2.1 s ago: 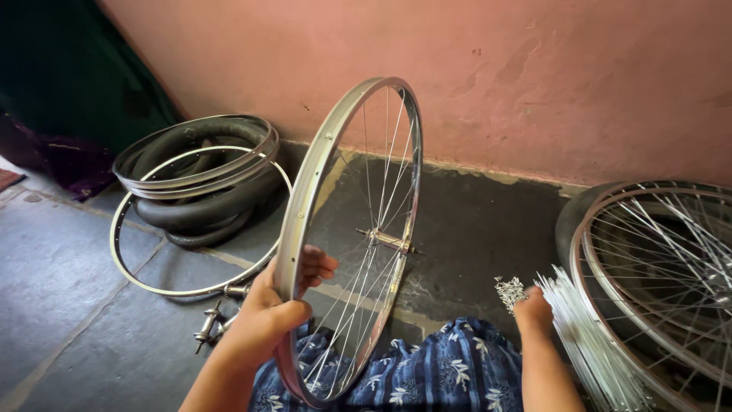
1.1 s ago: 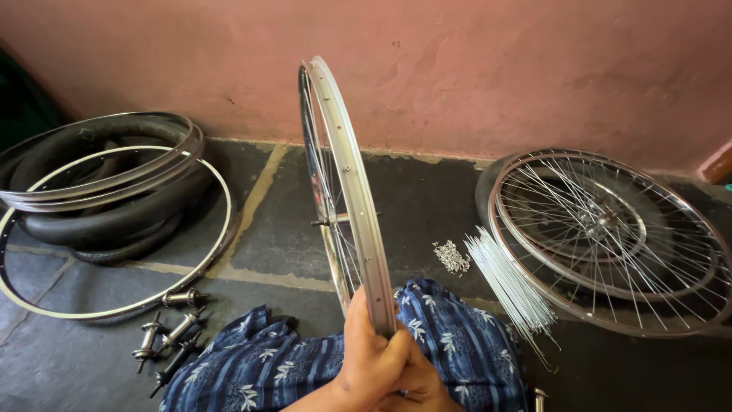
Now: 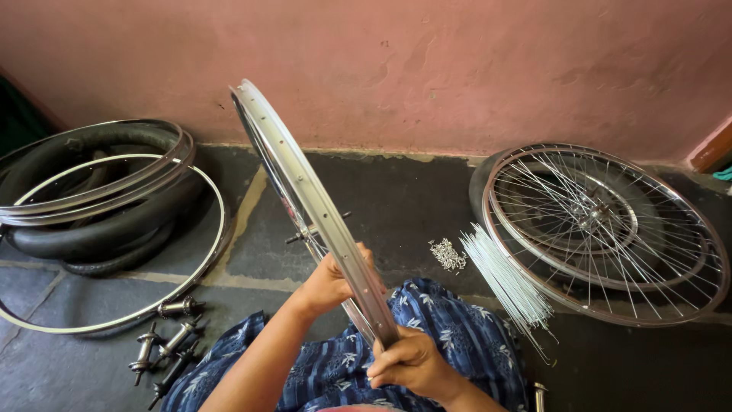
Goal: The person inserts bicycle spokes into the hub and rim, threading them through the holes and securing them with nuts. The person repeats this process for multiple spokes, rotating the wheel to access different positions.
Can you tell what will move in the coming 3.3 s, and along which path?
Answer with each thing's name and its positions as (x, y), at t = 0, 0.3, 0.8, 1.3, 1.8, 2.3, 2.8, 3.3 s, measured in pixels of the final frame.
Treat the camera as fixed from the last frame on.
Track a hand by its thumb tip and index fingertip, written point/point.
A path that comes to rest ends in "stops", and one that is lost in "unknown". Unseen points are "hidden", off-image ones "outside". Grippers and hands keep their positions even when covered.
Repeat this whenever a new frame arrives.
left hand: (372, 282)/(369, 275) (364, 301)/(370, 298) (364, 282)/(372, 281) stops
right hand: (374, 383)/(373, 375) (381, 386)/(381, 378) (416, 301)/(413, 290) (372, 298)/(368, 279) (377, 296)/(374, 284) (378, 295)/(374, 280) (376, 296)/(373, 282) (381, 292)/(376, 280)

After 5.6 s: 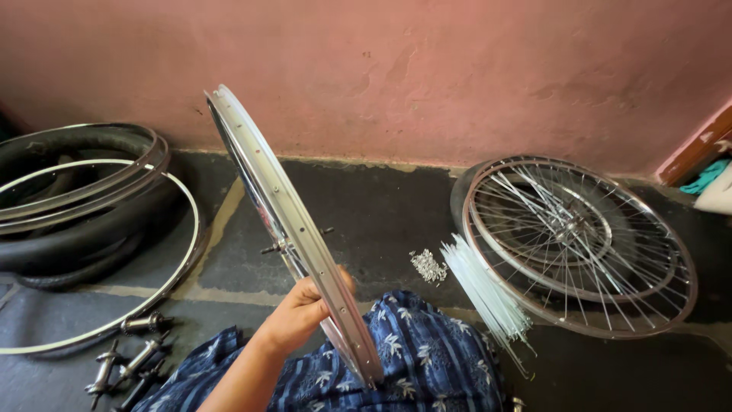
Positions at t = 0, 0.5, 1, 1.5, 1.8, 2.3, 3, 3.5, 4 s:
left hand: (338, 305)/(347, 308) (340, 301)/(348, 302) (334, 292)/(343, 290) (346, 295)/(355, 292) (352, 300)/(357, 298) (355, 305)/(360, 300) (358, 299)/(365, 297) (356, 308)/(361, 304) (357, 306)/(368, 304)
right hand: (404, 404)/(507, 404) (347, 359)/(377, 322) (351, 326)/(351, 303) (358, 314)/(353, 303) (359, 324)/(356, 313) (366, 330)/(359, 311) (371, 320)/(363, 308) (368, 332)/(364, 313) (365, 354)/(389, 299)

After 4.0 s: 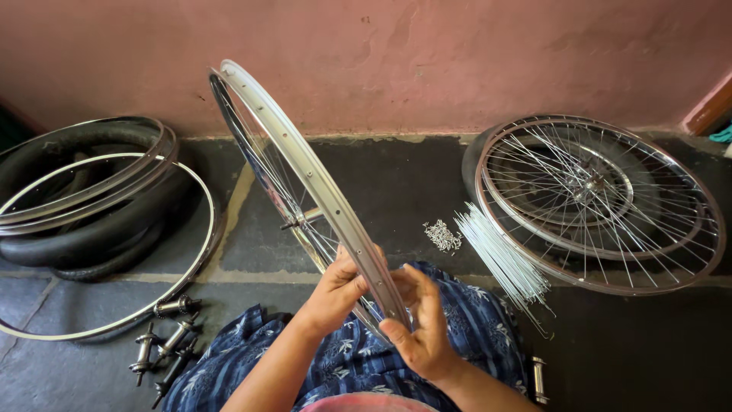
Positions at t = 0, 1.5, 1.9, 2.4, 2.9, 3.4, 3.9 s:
partly laced silver bicycle wheel: (309, 209) (266, 210) (273, 211) (273, 203) (254, 200) (244, 199) (245, 200)
single metal spoke: hidden hidden hidden (472, 189) (408, 181) (373, 210) (370, 209)
left hand: (373, 278)/(384, 275) (229, 349)/(212, 313) (241, 342)/(226, 306) (217, 282)/(194, 254) (177, 268)/(151, 237) (165, 272)/(136, 240) (165, 274)/(136, 243)
right hand: (384, 323)/(404, 270) (502, 290)/(511, 285) (518, 275)/(525, 275) (483, 241)/(476, 229) (452, 204)/(437, 198) (429, 207)/(410, 210) (425, 208)/(406, 210)

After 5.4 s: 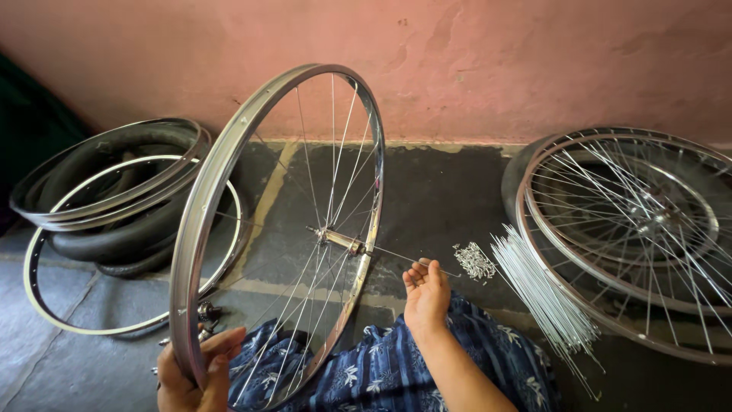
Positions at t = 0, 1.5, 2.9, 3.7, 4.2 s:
partly laced silver bicycle wheel: (286, 237) (300, 230) (271, 230) (276, 226) (269, 220)
single metal spoke: (409, 261) (279, 228) (234, 184) (252, 189) (252, 189)
left hand: (216, 353)/(192, 330) (235, 214)/(239, 210) (222, 152)/(239, 157) (214, 314)/(216, 273) (210, 314)/(214, 267)
right hand: (435, 262)/(424, 262) (346, 236)/(362, 218) (320, 241)/(333, 221) (362, 220)/(363, 205) (359, 236)/(381, 197)

